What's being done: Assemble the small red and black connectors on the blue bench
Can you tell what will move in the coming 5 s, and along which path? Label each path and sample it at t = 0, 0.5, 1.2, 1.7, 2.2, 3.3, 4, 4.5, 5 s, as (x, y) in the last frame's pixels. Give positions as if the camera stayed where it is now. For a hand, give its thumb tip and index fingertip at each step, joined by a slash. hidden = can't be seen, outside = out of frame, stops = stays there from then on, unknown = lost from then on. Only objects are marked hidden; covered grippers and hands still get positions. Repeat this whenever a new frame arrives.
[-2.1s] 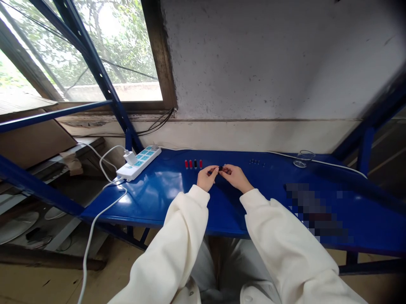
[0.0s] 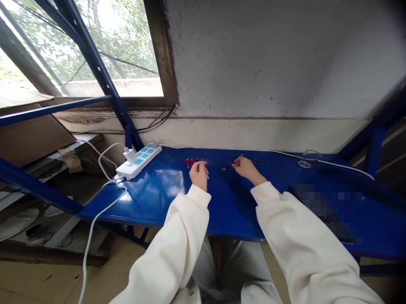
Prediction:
small red connector: (202, 160) (204, 163) (211, 156) (221, 164) (222, 167) (217, 172) (222, 168) (237, 163) (238, 162)
left hand: (203, 162)/(206, 164) (195, 163)/(197, 165) (200, 161)/(203, 164) (220, 166)/(218, 162) (221, 167)/(219, 164) (216, 163)/(215, 167) (214, 164)/(214, 166) (217, 168)/(218, 169) (218, 169)/(220, 170)
right hand: (232, 166)/(233, 163) (203, 169)/(204, 162) (211, 159)/(207, 155) (227, 166)/(218, 161) (230, 162)/(226, 169) (218, 168)/(217, 169) (220, 170)/(220, 170) (234, 166)/(236, 167) (236, 164)/(238, 166)

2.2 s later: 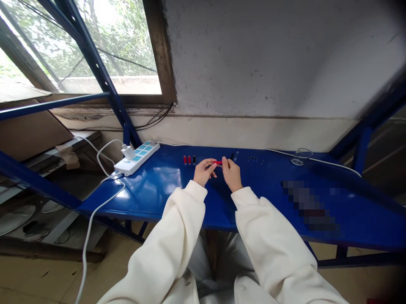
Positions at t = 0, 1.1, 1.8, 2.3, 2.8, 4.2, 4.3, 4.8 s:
small red connector: (218, 163) (212, 167) (218, 164) (233, 160) stops
left hand: (217, 163)/(216, 161) (212, 160)/(212, 164) (211, 161)/(211, 162) (214, 164)/(214, 166) (214, 165)/(216, 167) (214, 167)/(216, 169) (214, 170)/(214, 169) (202, 163)/(195, 152)
right hand: (226, 159)/(222, 166) (214, 165)/(213, 166) (216, 167)/(216, 167) (230, 163)/(232, 164) (232, 162)/(234, 163) (234, 163)/(236, 163) (234, 163)/(236, 163) (233, 163)/(235, 166)

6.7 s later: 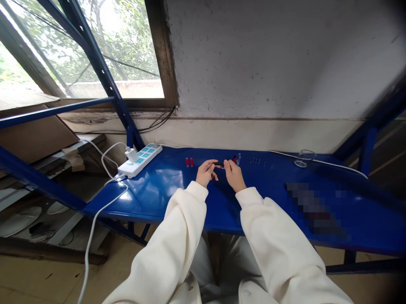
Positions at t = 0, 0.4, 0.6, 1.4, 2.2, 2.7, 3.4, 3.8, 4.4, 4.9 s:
small black connector: (217, 165) (217, 164) (216, 162) (213, 165) (216, 167) (219, 170) (238, 166) (235, 165) stops
left hand: (216, 164)/(217, 162) (215, 163)/(216, 161) (212, 161)/(214, 160) (215, 162)/(212, 163) (216, 163)/(214, 165) (215, 165)/(213, 168) (214, 166)/(213, 170) stops
right hand: (226, 162)/(226, 170) (226, 162)/(224, 169) (226, 162)/(224, 167) (220, 169)/(217, 168) (218, 169)/(216, 166) (216, 171)/(216, 173) (235, 167)/(237, 168) stops

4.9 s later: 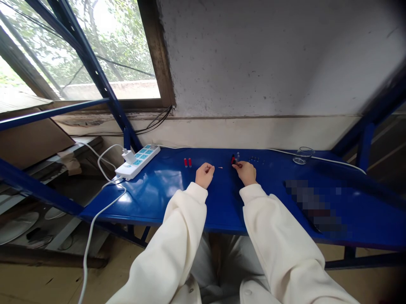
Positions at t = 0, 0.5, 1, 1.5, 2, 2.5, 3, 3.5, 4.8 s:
small red connector: (190, 161) (190, 161) (190, 161) (190, 161) (195, 162) (200, 163) (214, 166) (213, 164) (230, 167)
left hand: (214, 167)/(213, 171) (214, 167)/(213, 171) (215, 167)/(213, 172) (214, 169)/(214, 173) (197, 165)/(188, 153) (198, 161)/(201, 161) (213, 164)/(215, 164) (210, 162)/(212, 163) (234, 168)/(231, 169)
right hand: (234, 165)/(236, 167) (238, 166)/(239, 166) (236, 166)/(238, 167) (236, 166)/(238, 166) (236, 165)/(237, 170) (224, 164)/(226, 172) (222, 164)/(222, 171) (220, 167)/(219, 165) (241, 170)/(241, 170)

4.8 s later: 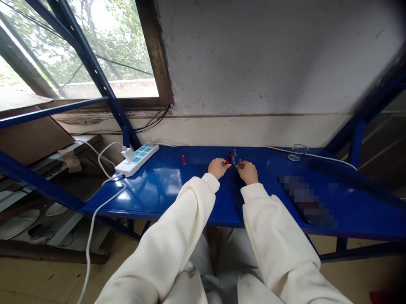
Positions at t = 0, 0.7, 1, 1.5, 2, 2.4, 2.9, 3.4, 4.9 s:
small red connector: (183, 159) (183, 159) (183, 159) (183, 159) (185, 158) (197, 157) (212, 161) (212, 160) (229, 164)
left hand: (231, 165)/(228, 166) (232, 165)/(229, 167) (232, 165)/(229, 167) (219, 163)/(213, 152) (193, 158)/(176, 156) (200, 155)/(200, 157) (211, 161)/(214, 159) (212, 161)/(214, 158) (235, 165)/(233, 167)
right hand: (237, 166)/(237, 167) (234, 165)/(236, 166) (234, 165)/(235, 166) (234, 167)/(238, 166) (227, 162)/(230, 167) (219, 166)/(221, 169) (219, 164)/(216, 169) (217, 165)/(216, 164) (237, 167)/(237, 169)

